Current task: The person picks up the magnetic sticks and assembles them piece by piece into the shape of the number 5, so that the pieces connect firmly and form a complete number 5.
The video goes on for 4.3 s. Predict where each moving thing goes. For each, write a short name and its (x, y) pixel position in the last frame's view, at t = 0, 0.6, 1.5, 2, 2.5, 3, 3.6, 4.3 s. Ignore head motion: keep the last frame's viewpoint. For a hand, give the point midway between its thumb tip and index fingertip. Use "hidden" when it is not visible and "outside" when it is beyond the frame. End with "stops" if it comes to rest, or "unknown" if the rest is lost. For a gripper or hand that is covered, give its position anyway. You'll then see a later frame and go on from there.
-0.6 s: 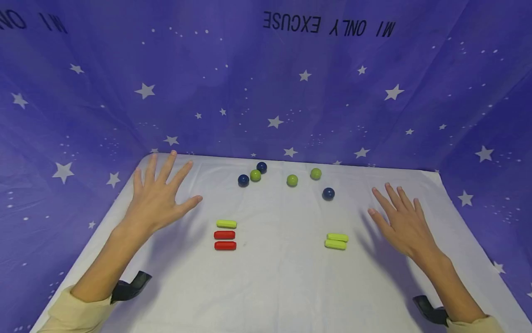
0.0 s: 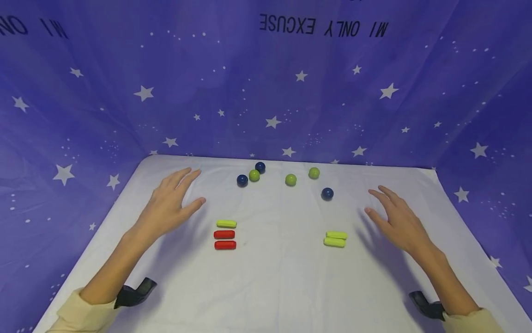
yellow-green magnetic stick: (226, 224) (226, 224) (227, 224) (229, 217) (249, 204) (264, 200) (276, 198) (281, 200)
dark blue magnetic ball: (327, 194) (327, 194) (327, 195) (327, 194) (328, 196) (321, 197) (310, 197) (301, 198)
left hand: (199, 187) (217, 215) (221, 223) (225, 218) (244, 205) (260, 200) (273, 198) (278, 199)
right hand: (369, 201) (353, 201) (331, 192) (327, 193) (328, 194) (321, 196) (310, 196) (300, 197)

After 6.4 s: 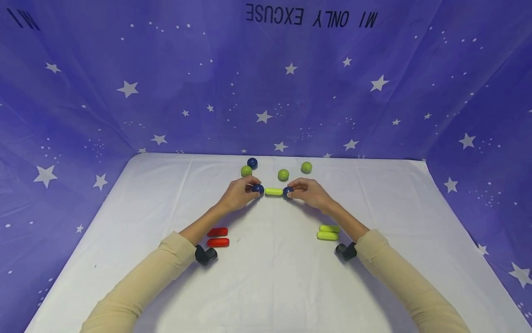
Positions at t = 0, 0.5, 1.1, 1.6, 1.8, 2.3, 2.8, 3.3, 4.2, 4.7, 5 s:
red magnetic stick: (218, 232) (218, 232) (218, 232) (218, 232) (218, 232) (219, 231) (242, 208) (256, 205) stops
left hand: (258, 189) (258, 190) (257, 189) (239, 196) (224, 212) (215, 232) (238, 213) (253, 206) (257, 188) stops
right hand: (286, 192) (286, 191) (286, 191) (286, 191) (286, 191) (286, 191) (286, 191) (286, 191) (286, 191) (285, 176) (282, 172)

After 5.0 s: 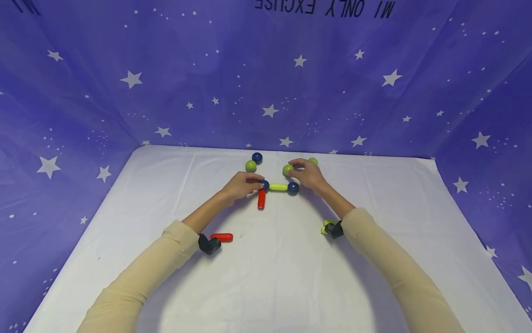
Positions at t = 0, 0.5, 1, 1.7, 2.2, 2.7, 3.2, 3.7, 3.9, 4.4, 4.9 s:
green magnetic ball: (288, 170) (287, 177) (268, 211) (262, 215) stops
yellow-green magnetic stick: (327, 223) (327, 223) (327, 223) (327, 223) (327, 223) (327, 223) (334, 223) (334, 223) (333, 223) (313, 215) (286, 214)
left hand: (262, 183) (261, 183) (262, 183) (262, 183) (262, 183) (261, 183) (262, 183) (257, 200) (259, 209) stops
right hand: (287, 168) (286, 176) (267, 210) (262, 214) (274, 213) (326, 214) (335, 221) (335, 222) (335, 222) (314, 214) (286, 213)

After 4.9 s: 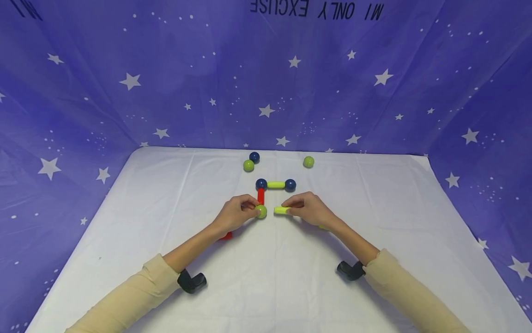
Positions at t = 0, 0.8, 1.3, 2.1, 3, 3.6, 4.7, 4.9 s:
green magnetic ball: (308, 162) (308, 162) (308, 162) (309, 165) (293, 212) stops
yellow-green magnetic stick: (328, 225) (328, 225) (328, 225) (328, 225) (328, 225) (328, 225) (319, 229) (309, 231)
right hand: (284, 210) (280, 205) (308, 165) (309, 164) (292, 211) (298, 211) (318, 228) (308, 230)

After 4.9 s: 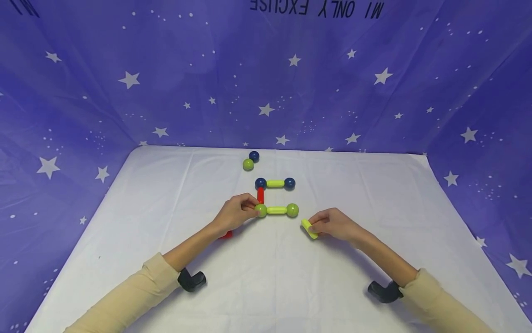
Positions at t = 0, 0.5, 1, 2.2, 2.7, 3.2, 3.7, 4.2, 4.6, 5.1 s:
yellow-green magnetic stick: (309, 229) (301, 227) (296, 227) stops
left hand: (259, 210) (258, 211) (258, 211) (258, 211) (258, 211) (259, 211) (259, 211) (248, 185) (244, 163) (246, 164)
right hand: (308, 228) (300, 227) (295, 227) (294, 227) (297, 222) (290, 208) stops

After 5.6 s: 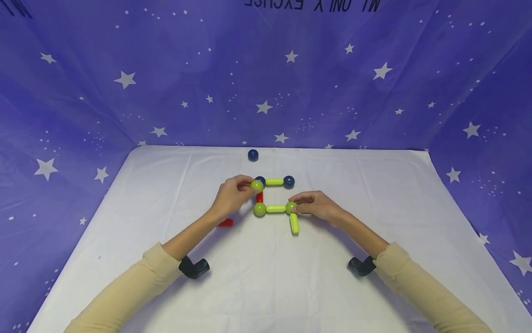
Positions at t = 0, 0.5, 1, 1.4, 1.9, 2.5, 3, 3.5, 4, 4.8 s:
green magnetic ball: (257, 186) (284, 232) (293, 243) stops
red magnetic stick: (225, 223) (225, 223) (225, 223) (225, 223) (225, 223) (225, 223) (225, 223) (225, 223) (222, 224) (273, 242)
left hand: (254, 186) (282, 233) (293, 245) (294, 245) (294, 244) (293, 244) (288, 243) (241, 223) (224, 225) (273, 245)
right hand: (290, 207) (290, 206) (290, 206) (290, 206) (289, 207) (294, 208) (301, 232) (298, 239) stops

